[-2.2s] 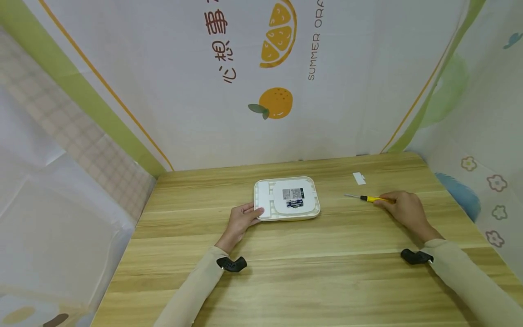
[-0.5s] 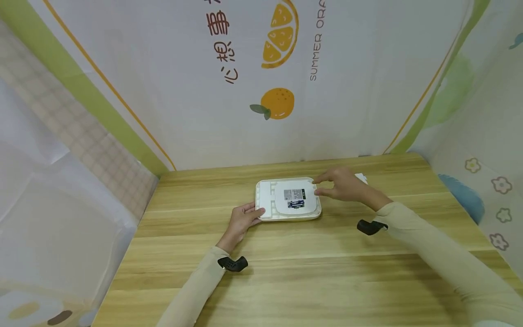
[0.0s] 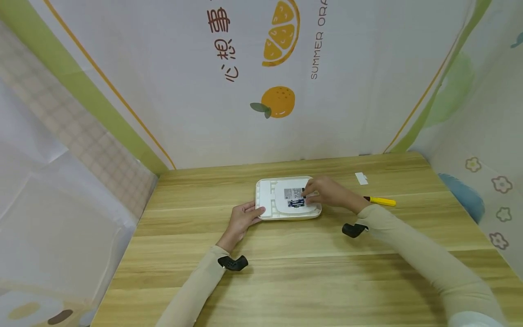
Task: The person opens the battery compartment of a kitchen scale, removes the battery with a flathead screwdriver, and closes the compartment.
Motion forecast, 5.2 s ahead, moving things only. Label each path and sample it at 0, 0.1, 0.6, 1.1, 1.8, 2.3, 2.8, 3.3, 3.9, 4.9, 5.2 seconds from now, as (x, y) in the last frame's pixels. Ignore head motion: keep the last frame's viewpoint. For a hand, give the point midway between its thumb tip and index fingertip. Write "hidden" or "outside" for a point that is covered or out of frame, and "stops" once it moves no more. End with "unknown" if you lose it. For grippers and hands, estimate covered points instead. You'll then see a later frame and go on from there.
small dark blue battery: (297, 201) (297, 201) (297, 200) (296, 200) (330, 183) (329, 189) stops
right hand: (300, 201) (299, 201) (298, 202) (300, 200) (332, 184) (332, 189) (332, 191) (335, 184) (300, 194) (291, 205) (291, 204)

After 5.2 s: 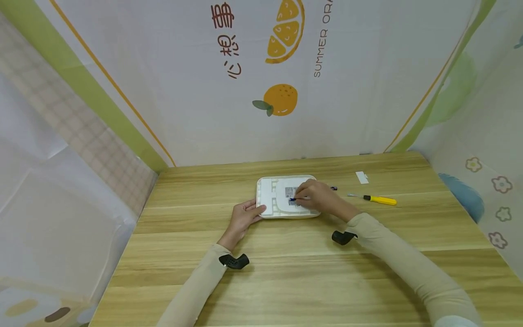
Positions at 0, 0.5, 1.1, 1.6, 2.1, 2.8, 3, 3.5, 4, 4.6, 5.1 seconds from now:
small dark blue battery: (294, 199) (314, 185) (330, 189) (330, 193) stops
white plastic battery cover: (362, 177) (362, 177) (362, 177) (362, 177) (362, 177) (362, 177) (362, 177) (362, 177) (362, 177) (362, 177) (364, 167)
right hand: (292, 202) (311, 187) (329, 192) (328, 195) (329, 196) (329, 190) (335, 183) (364, 162) (362, 172) (362, 174) (365, 163)

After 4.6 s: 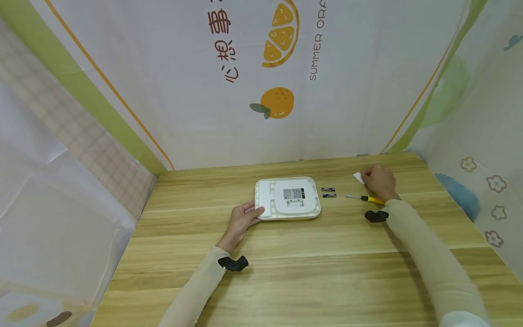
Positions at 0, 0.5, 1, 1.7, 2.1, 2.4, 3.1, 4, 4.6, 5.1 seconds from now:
white plastic battery cover: (359, 178) (361, 167) (353, 163) (318, 172) (300, 190) (292, 198) (292, 202) stops
right hand: (360, 175) (362, 164) (353, 162) (317, 173) (300, 190) (293, 201) (290, 206) stops

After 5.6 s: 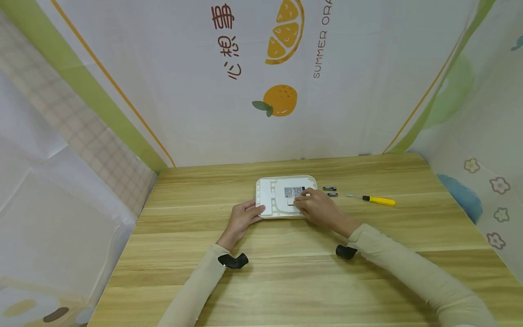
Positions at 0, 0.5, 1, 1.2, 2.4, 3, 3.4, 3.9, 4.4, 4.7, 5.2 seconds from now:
white and yellow kitchen scale: (288, 197) (287, 197) (288, 196) (288, 196) (289, 196) (289, 197) (288, 197) (286, 189) (287, 184) (288, 186) (292, 191)
right hand: (291, 205) (292, 205) (292, 205) (293, 206) (317, 191) (311, 206) (311, 208) (313, 202) (315, 198) (315, 197) (321, 197)

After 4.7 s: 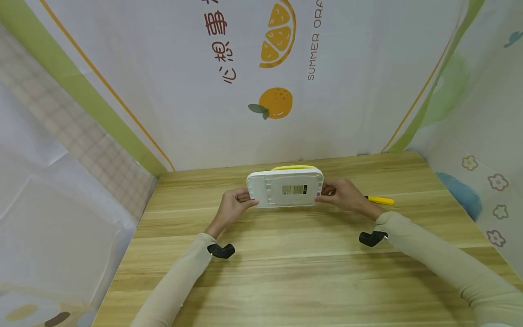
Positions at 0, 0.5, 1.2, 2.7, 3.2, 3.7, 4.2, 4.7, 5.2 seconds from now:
white and yellow kitchen scale: (285, 187) (289, 192) (291, 207) (291, 210) (291, 213) (291, 213) (290, 214) stops
left hand: (254, 198) (255, 204) (256, 206) (259, 208) (256, 211) (257, 213) (254, 200) (258, 205) (254, 210)
right hand: (312, 198) (319, 198) (316, 195) (316, 199) (318, 198) (318, 200) (325, 220) (314, 233) (315, 228)

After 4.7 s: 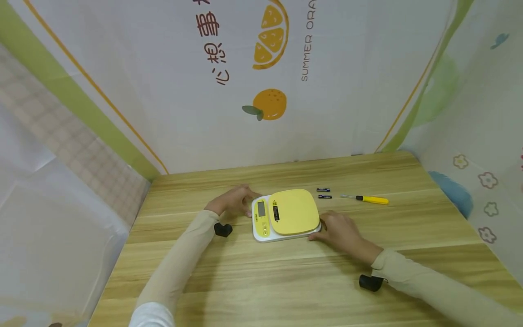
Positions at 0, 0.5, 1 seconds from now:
left hand: (253, 207) (250, 212) (247, 225)
right hand: (310, 234) (310, 229) (304, 206)

